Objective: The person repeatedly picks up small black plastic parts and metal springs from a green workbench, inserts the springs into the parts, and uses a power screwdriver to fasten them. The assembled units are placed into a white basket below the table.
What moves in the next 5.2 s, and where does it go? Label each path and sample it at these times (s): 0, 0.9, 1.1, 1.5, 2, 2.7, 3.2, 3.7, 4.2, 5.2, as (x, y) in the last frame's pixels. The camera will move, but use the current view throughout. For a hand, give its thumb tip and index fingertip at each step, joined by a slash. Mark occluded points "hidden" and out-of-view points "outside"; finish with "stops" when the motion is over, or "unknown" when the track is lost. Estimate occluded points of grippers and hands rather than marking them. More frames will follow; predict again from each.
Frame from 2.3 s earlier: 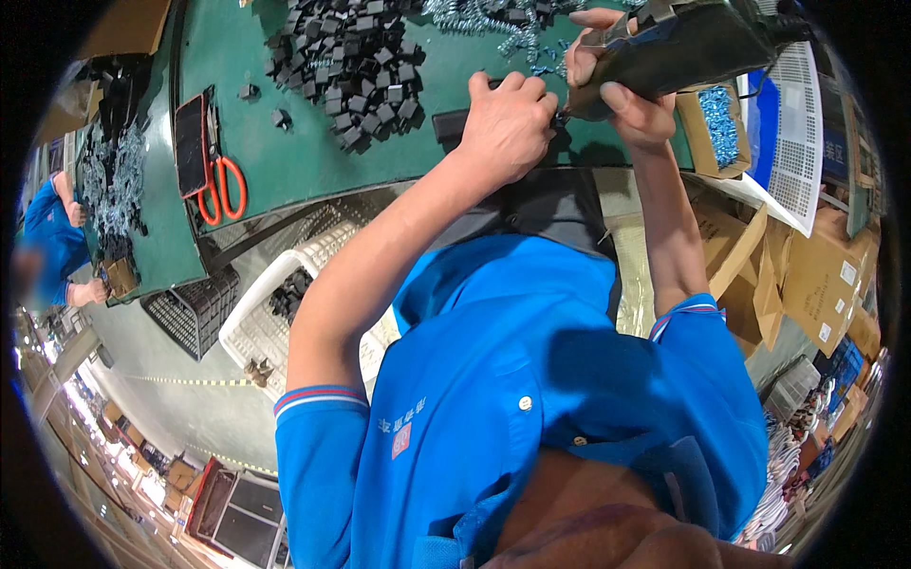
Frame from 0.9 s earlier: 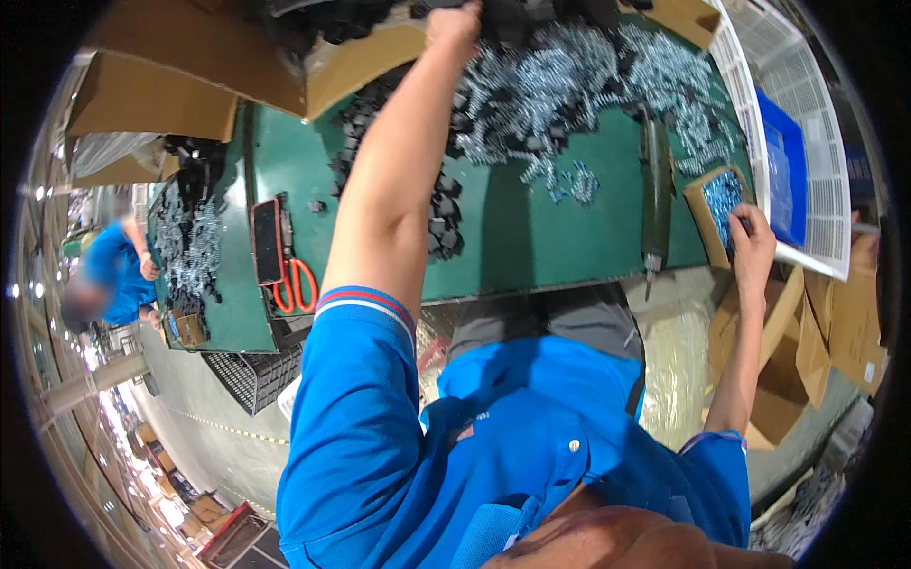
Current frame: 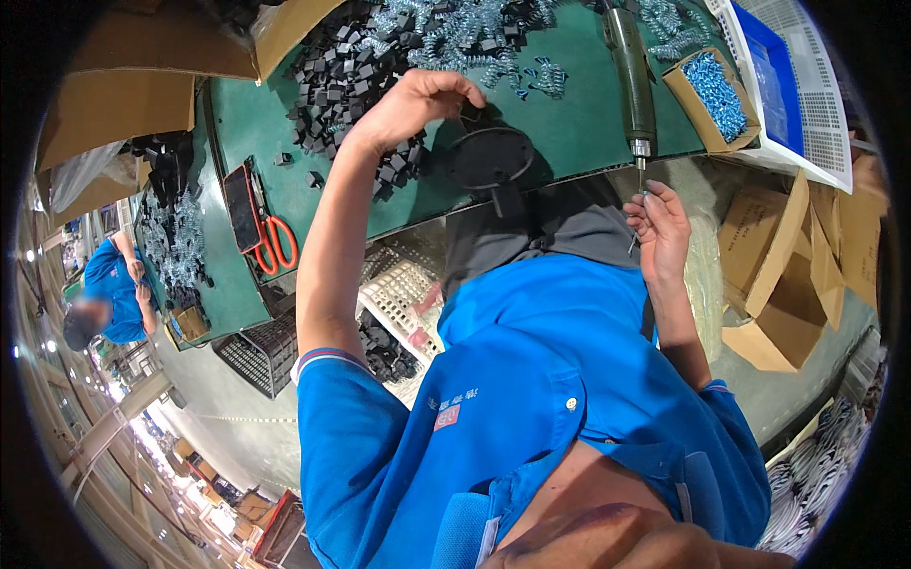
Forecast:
round black plastic housing: (490, 158) (490, 158) (490, 158) (490, 158) (493, 151) (510, 150) (510, 148) (512, 146) (512, 146) (503, 151)
small black plastic cap: hidden hidden hidden hidden hidden (526, 91) (501, 98) (512, 93) (511, 91) (505, 101)
metal coil spring: hidden (552, 64) (508, 63) (475, 96) (487, 110) (502, 106) (498, 102) stops
left hand: (454, 115)/(479, 101) (551, 63)/(541, 54) (507, 49)/(506, 47) (481, 102)/(472, 91) (489, 124)/(472, 111) (508, 135)/(481, 108) stops
right hand: (651, 198)/(649, 184) (641, 199)/(645, 182) (668, 190)/(671, 172) (570, 75)/(574, 65) (423, 87)/(427, 71) (531, 102)/(516, 80) (508, 105)/(490, 78) (513, 106)/(499, 80) (510, 101)/(500, 77) (508, 106)/(499, 84)

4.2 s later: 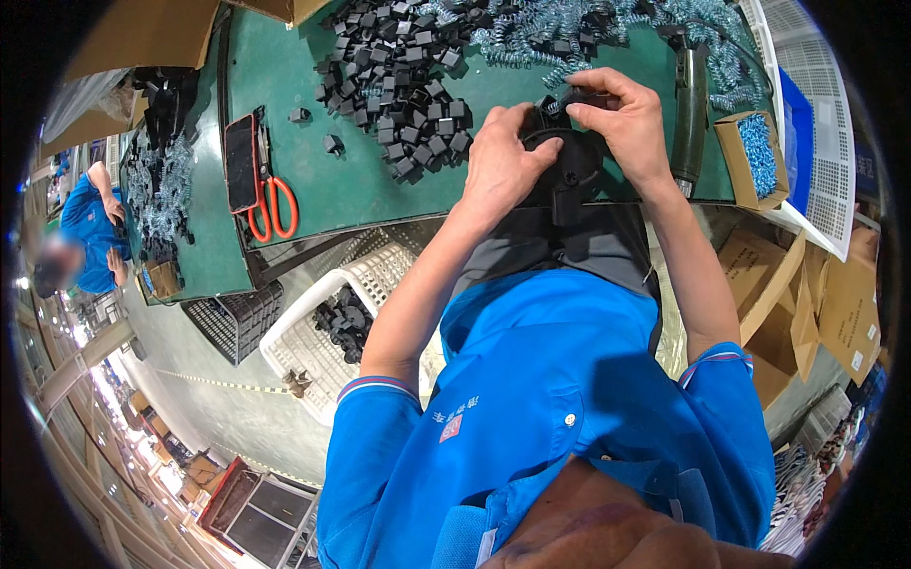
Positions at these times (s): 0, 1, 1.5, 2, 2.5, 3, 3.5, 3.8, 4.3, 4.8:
dark green power screwdriver: (690, 114) (690, 114) (690, 114) (690, 114) (690, 114) (690, 114) (690, 114) (694, 115) (771, 148) (732, 113)
round black plastic housing: (568, 156) (562, 161) (565, 157) (570, 198) (572, 208) (581, 156) (576, 161) (572, 156) (529, 155) (517, 156)
small black plastic cap: (575, 100) (567, 107) (567, 109) (570, 139) (579, 150) (583, 139) (586, 147) (589, 144) (594, 144) hidden
small blue screw: hidden hidden hidden hidden hidden hidden hidden hidden (674, 233) (614, 154)
left hand: (556, 145)/(530, 110) (558, 146)/(530, 110) (525, 119)/(535, 117) (540, 145)/(563, 144) (545, 150)/(568, 149) (582, 157)/(579, 116) (580, 167)/(573, 137) (584, 164)/(579, 133) stops
right hand: (571, 109)/(568, 82) (567, 114)/(565, 89) (563, 120)/(572, 97) (579, 155)/(574, 126) (585, 168)/(589, 142) (595, 156)/(595, 138) (629, 156)/(633, 143) (660, 128)/(706, 108) (743, 148)/(736, 107) (699, 89)/(690, 68)

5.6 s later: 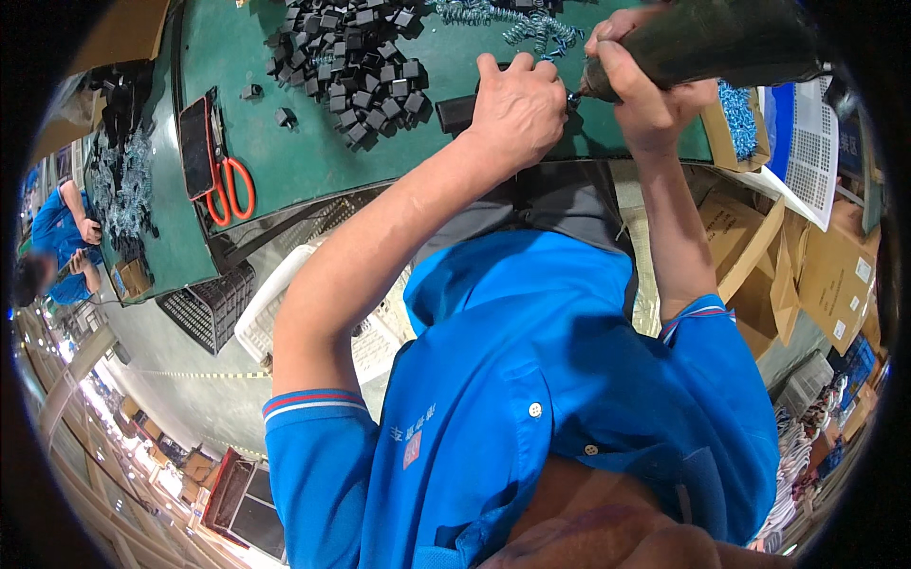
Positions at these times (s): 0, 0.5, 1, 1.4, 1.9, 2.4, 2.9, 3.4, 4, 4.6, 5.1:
dark green power screwdriver: (697, 47) (702, 34) (667, 69) stops
round black plastic housing: (477, 112) (476, 109) (471, 147) hidden hidden hidden hidden hidden hidden hidden hidden
round black plastic housing: hidden hidden hidden hidden hidden outside (466, 29) (529, 122) stops
metal coil spring: hidden hidden hidden hidden hidden hidden hidden hidden (473, 24) (499, 58) (502, 67)
small blue screw: (572, 100) (569, 100) (527, 117) hidden hidden hidden hidden hidden hidden hidden hidden
small blue screw: hidden hidden hidden hidden hidden hidden hidden (682, 189) (654, 191) (664, 185) hidden
left hand: (555, 119)/(544, 99) (554, 120)/(547, 97) (513, 140)/(500, 111) (323, 246)/(299, 232) outside outside (450, 26)/outside (509, 36)/(504, 20) (477, 28)/(479, 21) (504, 70)/(500, 50) (502, 78)/(497, 59)
right hand: (621, 39)/(632, 19) (622, 78)/outside (692, 82)/(704, 63) (729, 107)/(736, 114) (617, 68)/(629, 62) (572, 60)/(585, 58) (567, 41)/(578, 40) (683, 182)/(684, 171) (654, 194)/(663, 177) (664, 192)/(670, 174) (669, 132)/(676, 111)

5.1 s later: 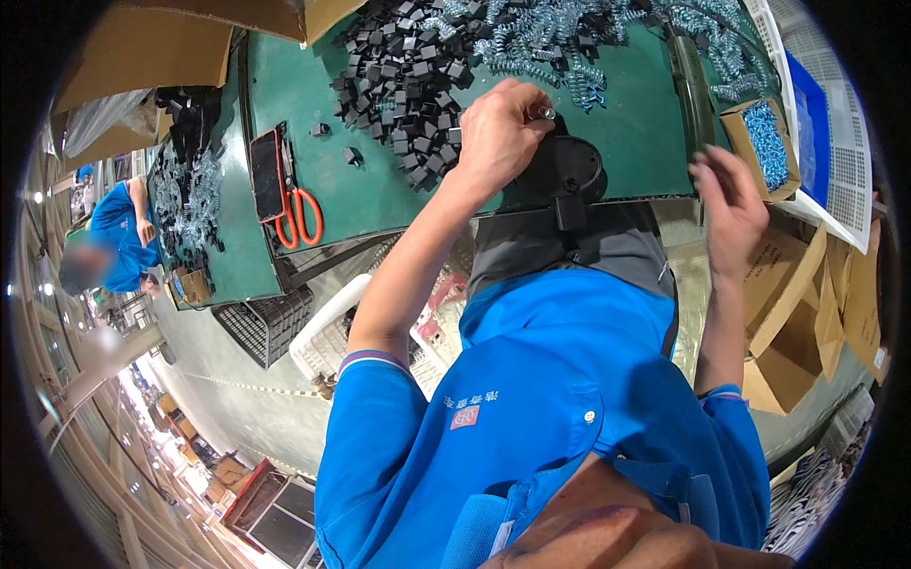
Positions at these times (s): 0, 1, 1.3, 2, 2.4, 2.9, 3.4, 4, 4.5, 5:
small black plastic cap: hidden hidden hidden hidden (588, 41) (587, 45) (600, 102) (581, 112) (578, 120) (581, 129)
metal coil spring: (545, 114) (560, 97) (580, 104) (547, 91) (567, 119) (544, 125) (566, 128) (568, 123) hidden hidden
metal coil spring: hidden (576, 94) (586, 100) (594, 82) hidden hidden hidden hidden hidden hidden
left hand: (546, 125)/(541, 106) (564, 106)/(558, 84) (594, 124)/(580, 82) (557, 107)/(550, 70) (561, 132)/(557, 109) (553, 149)/(540, 115) (568, 137)/(559, 121) (572, 132)/(562, 118) (572, 133)/(563, 109) (572, 147)/(556, 129)
right hand: (698, 168)/(704, 147) (573, 101)/(576, 89) (582, 87)/(584, 91) (586, 92)/(605, 87) (606, 59)/(622, 53) (588, 55)/(591, 43) (609, 114)/(597, 91) (591, 122)/(578, 100) (587, 130)/(574, 108) (584, 130)/(586, 108)

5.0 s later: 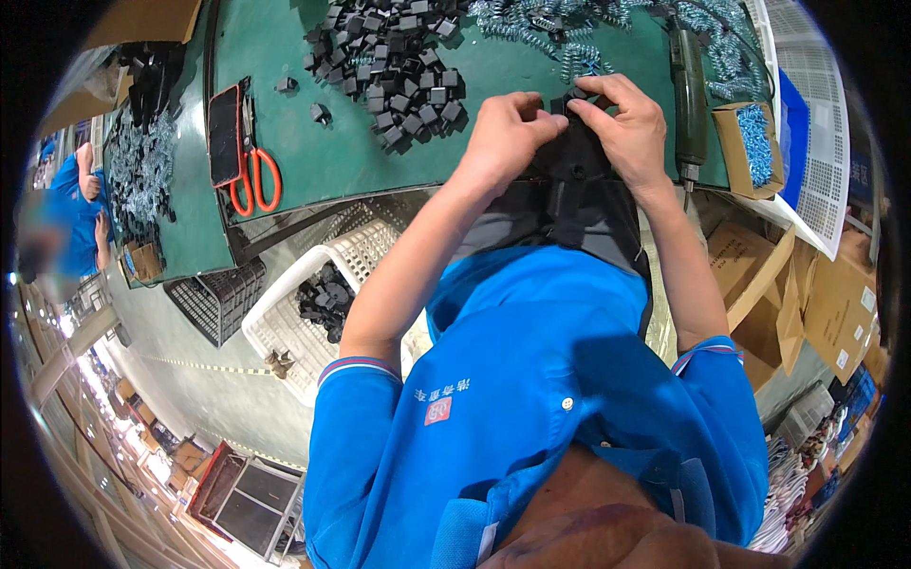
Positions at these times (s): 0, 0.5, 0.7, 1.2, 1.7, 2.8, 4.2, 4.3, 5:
dark green power screwdriver: (689, 100) (689, 100) (689, 100) (689, 100) (689, 100) (747, 124) (735, 93) (734, 93) (732, 85)
round black plastic housing: (571, 154) (619, 172) (633, 189) (621, 157) (593, 136) (586, 136) (522, 142) stops
small black plastic cap: (574, 102) (594, 114) (602, 127) (593, 127) (583, 123) (583, 123) hidden hidden hidden
small blue screw: hidden hidden hidden hidden hidden (671, 211) (612, 128) stops
left hand: (562, 120)/(543, 101) (567, 128)/(578, 115) (568, 140)/(578, 124) (574, 136)/(587, 102) (575, 143)/(569, 113) (573, 139)/(567, 110) (577, 151)/(569, 128) stops
right hand: (577, 104)/(581, 82) (595, 127)/(601, 109) (602, 142)/(611, 121) (599, 140)/(597, 120) (599, 138)/(594, 119) (736, 120)/(730, 90) (704, 81)/(734, 31) (703, 81)/(733, 31) (637, 97)/(666, 27)

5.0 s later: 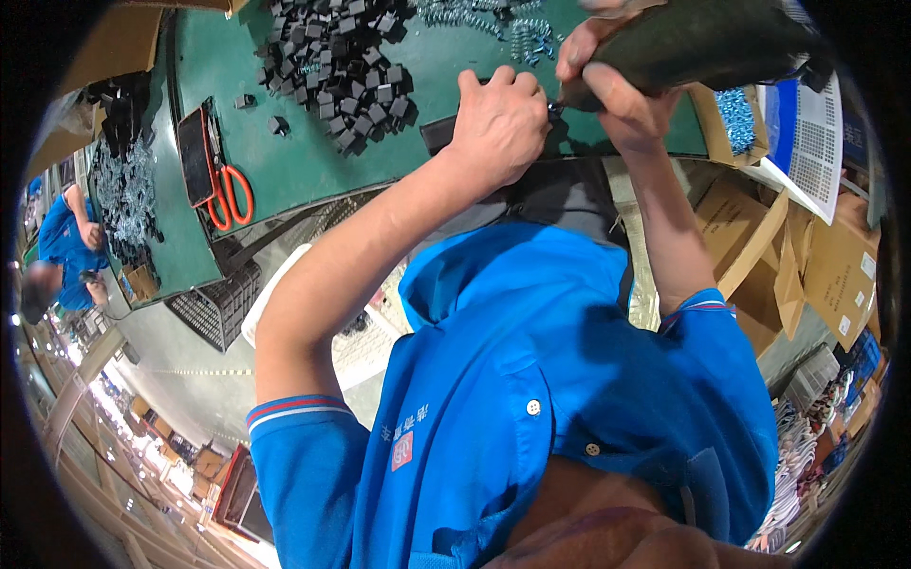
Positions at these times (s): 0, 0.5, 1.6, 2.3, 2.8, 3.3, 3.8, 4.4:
dark green power screwdriver: (690, 46) (647, 43) (666, 69) stops
round black plastic housing: (467, 132) (497, 131) hidden hidden hidden hidden hidden hidden
small black plastic cap: hidden hidden hidden hidden (396, 69) (424, 76) (460, 86) (479, 68)
left hand: (539, 128)/(531, 104) (539, 129)/(528, 108) outside (478, 122)/(493, 77) (407, 77)/(385, 63) (431, 88)/(412, 55) (462, 98)/(460, 68) (493, 82)/(481, 52)
right hand: (583, 69)/outside (650, 82)/(675, 54) (743, 178)/(744, 180) (651, 203)/(652, 204) (655, 195)/(655, 195) (659, 200)/(660, 199) (657, 194)/(667, 177) (578, 40)/(592, 22)

